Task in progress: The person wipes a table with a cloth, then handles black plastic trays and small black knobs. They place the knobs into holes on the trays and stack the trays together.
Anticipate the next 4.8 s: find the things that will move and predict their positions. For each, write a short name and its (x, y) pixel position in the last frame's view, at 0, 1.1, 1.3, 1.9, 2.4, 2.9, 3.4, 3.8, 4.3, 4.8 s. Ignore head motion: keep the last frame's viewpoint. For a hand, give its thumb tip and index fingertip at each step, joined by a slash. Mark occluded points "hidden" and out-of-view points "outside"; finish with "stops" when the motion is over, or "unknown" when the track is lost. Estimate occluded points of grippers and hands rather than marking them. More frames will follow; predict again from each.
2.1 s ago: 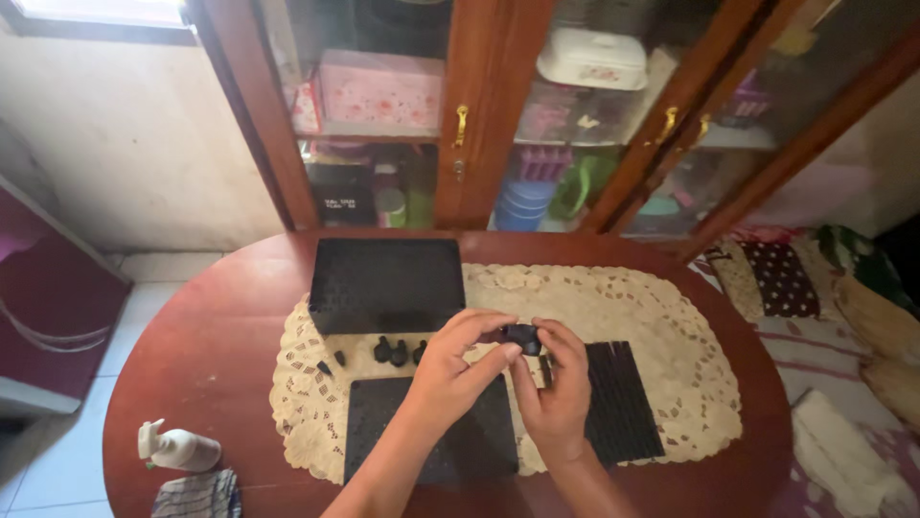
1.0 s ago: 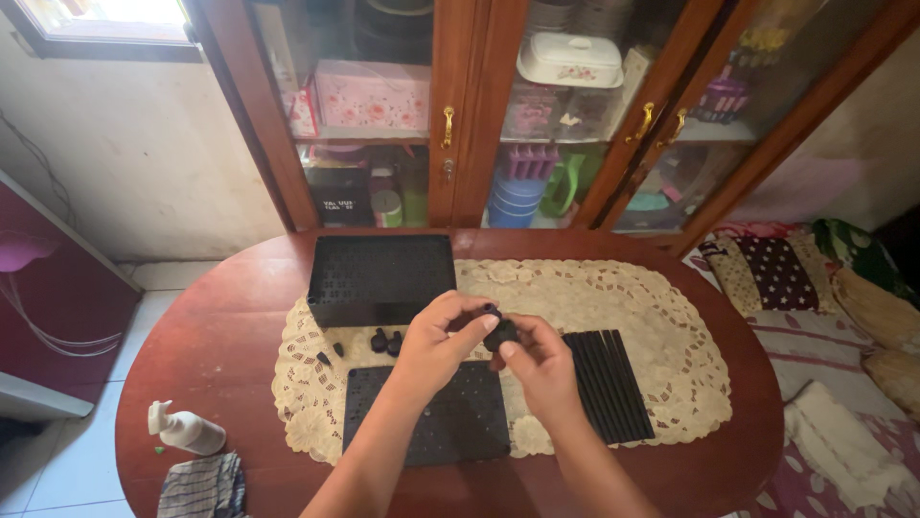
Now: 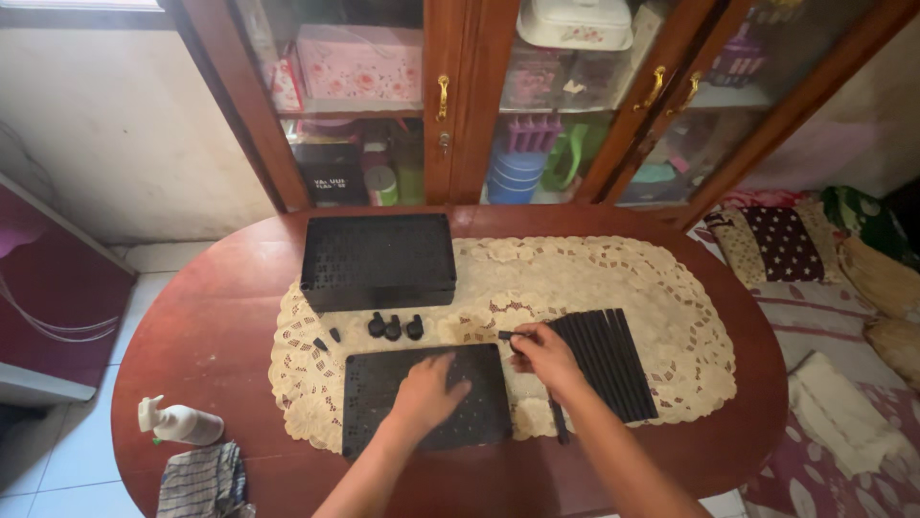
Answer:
black plastic caster wheel: (517, 337) (500, 350) (499, 349) (497, 349) (495, 350) (490, 348) (491, 348) (492, 348) (494, 348) (491, 339)
left hand: (468, 389)/(452, 352) (444, 436)/(430, 386) stops
right hand: (514, 335)/(512, 329) (497, 355)/(491, 337) (497, 356)/(490, 339) (495, 355)/(487, 341) (492, 355)/(491, 348) (486, 351)/(491, 341) (488, 351)/(493, 343) (481, 345)/(498, 339) (499, 351)/(496, 341) (481, 342)/(504, 339)

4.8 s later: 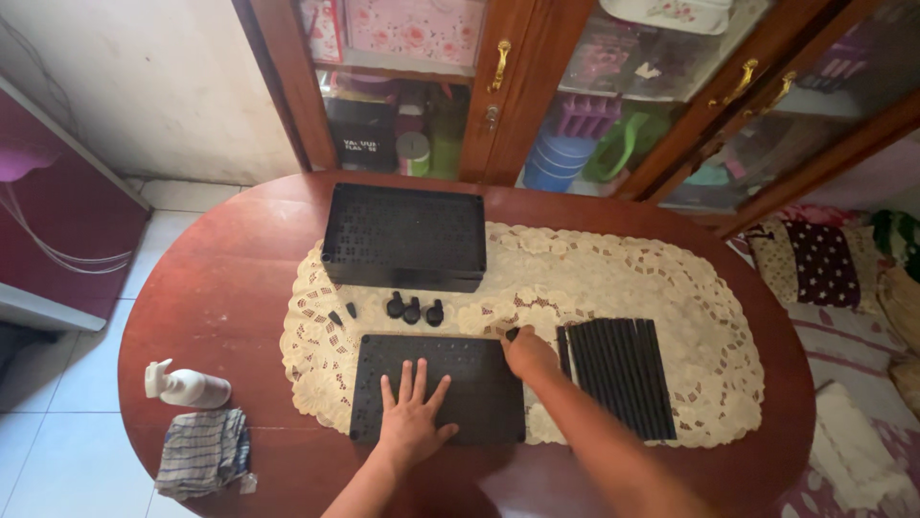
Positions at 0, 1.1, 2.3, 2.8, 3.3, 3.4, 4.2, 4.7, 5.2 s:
right hand: (502, 337)/(527, 336) (513, 346)/(517, 336) (513, 353)/(519, 339) (505, 341)/(518, 342) (514, 361)/(514, 340) (508, 357)/(515, 340) (502, 340)/(515, 332) (521, 352)/(508, 331) (524, 347)/(523, 312)

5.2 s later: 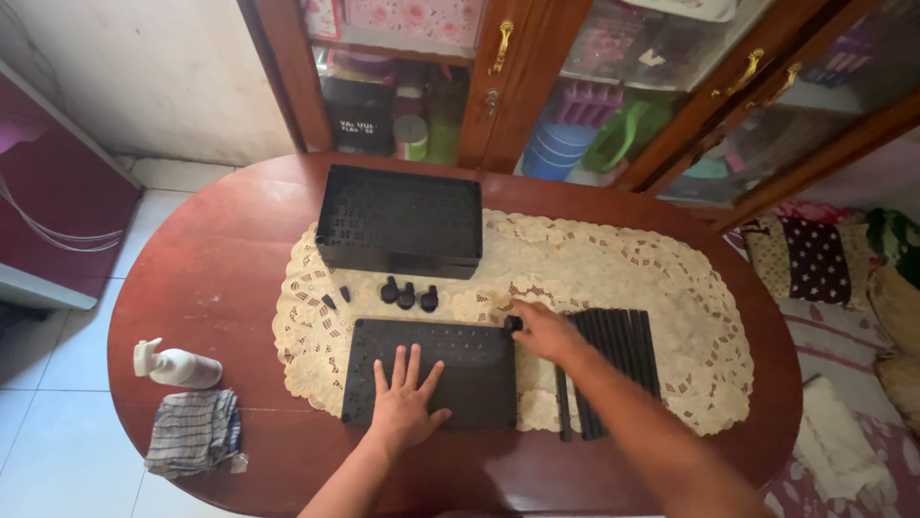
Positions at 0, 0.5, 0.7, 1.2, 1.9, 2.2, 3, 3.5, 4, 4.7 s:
black plastic caster wheel: (428, 299) (428, 299) (428, 299) (428, 299) (428, 299) (428, 299) (430, 297) (430, 294) (439, 295) (492, 338)
left hand: (447, 414)/(438, 362) (448, 414)/(439, 362) (448, 414)/(437, 361) (448, 414)/(437, 361) (443, 414)/(430, 359) (440, 416)/(428, 359) (440, 422)/(429, 362) (441, 421)/(431, 361) (434, 386)/(424, 352) (486, 326)/(486, 320)
right hand: (517, 335)/(516, 300) (513, 340)/(515, 324) (508, 339)/(510, 324) (506, 338)/(512, 328) (505, 399)/(525, 376) (496, 377)/(511, 363) (428, 297)/(446, 299) (426, 300)/(442, 296) (431, 305)/(446, 291) (482, 352)/(494, 335)

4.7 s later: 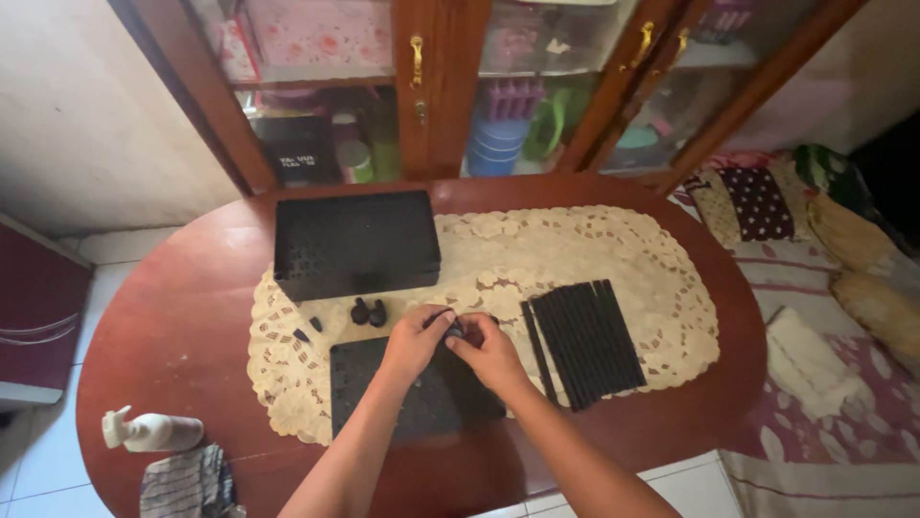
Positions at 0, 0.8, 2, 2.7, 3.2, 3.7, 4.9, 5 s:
black plastic caster wheel: (454, 327) (464, 344) (453, 357) (433, 337) (500, 351) (508, 407) (497, 399) (498, 399)
left hand: (448, 316)/(448, 312) (449, 318)/(453, 318) (441, 344)/(457, 339) (435, 316)/(431, 316) (414, 352)/(413, 343) (383, 433)/(383, 373) stops
right hand: (449, 342)/(458, 325) (457, 367)/(480, 325) (482, 347)/(458, 344) (421, 349)/(441, 318) (499, 354)/(506, 335) (512, 416)/(514, 393) (504, 414)/(501, 406) (506, 414)/(502, 406)

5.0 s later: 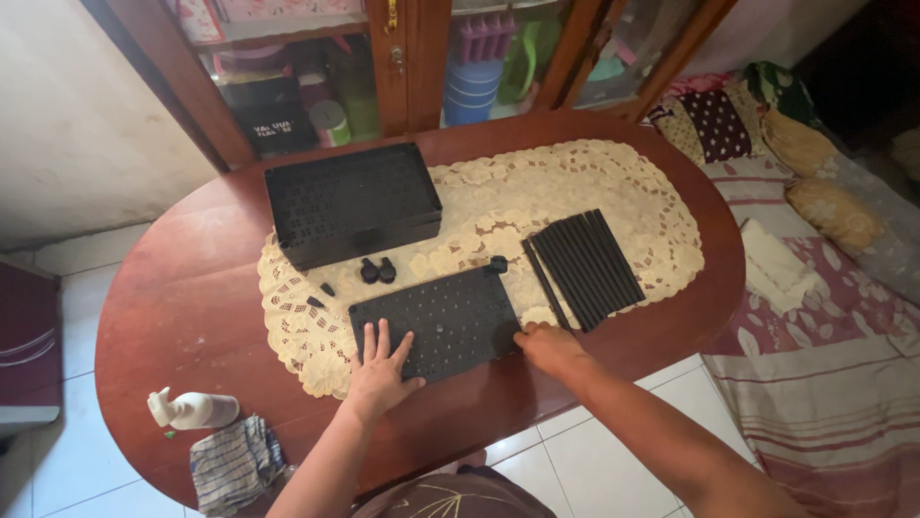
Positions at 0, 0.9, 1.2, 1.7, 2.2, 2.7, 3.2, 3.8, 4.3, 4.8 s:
right hand: (530, 348)/(524, 343) (513, 342)/(523, 334) (507, 333)/(525, 346) (521, 358)/(520, 341) (510, 332)/(528, 344) (525, 343)/(507, 328) (521, 338)/(536, 335) (528, 356)/(520, 339) (510, 332)/(526, 351) (516, 338)/(516, 326)

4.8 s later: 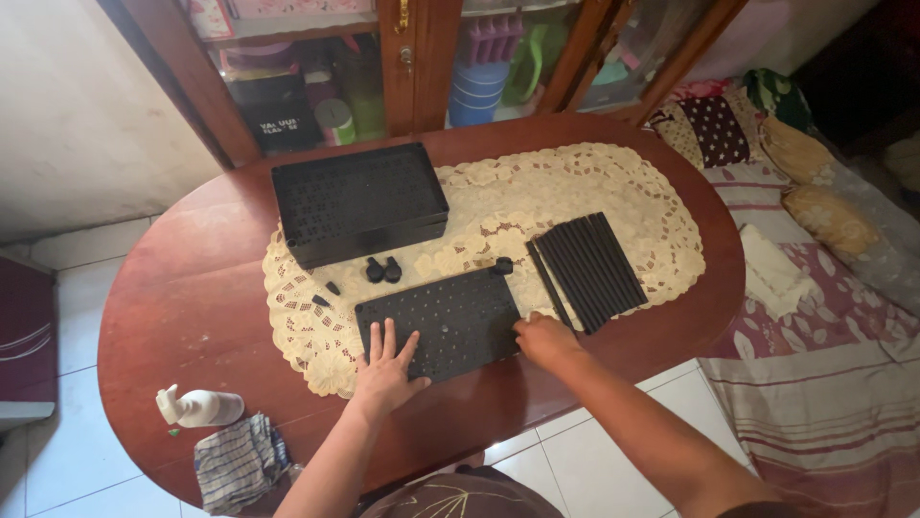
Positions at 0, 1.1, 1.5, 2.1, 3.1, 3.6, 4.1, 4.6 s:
black plastic caster wheel: (392, 270) (392, 270) (392, 270) (392, 270) (398, 268) (441, 219) (475, 216) (469, 214)
left hand: (427, 386)/(414, 332) (427, 387)/(414, 332) (425, 385)/(413, 331) (427, 387)/(415, 331) (432, 378)/(413, 334) (400, 237)/(409, 226) (453, 191)/(473, 190) (450, 191)/(459, 184)
right hand: (518, 340)/(518, 328) (520, 336)/(538, 340) (519, 321)/(543, 331) (414, 277)/(420, 276) (399, 275)/(399, 257) (451, 239)/(454, 210) (489, 235)/(485, 198) (478, 236)/(485, 194)

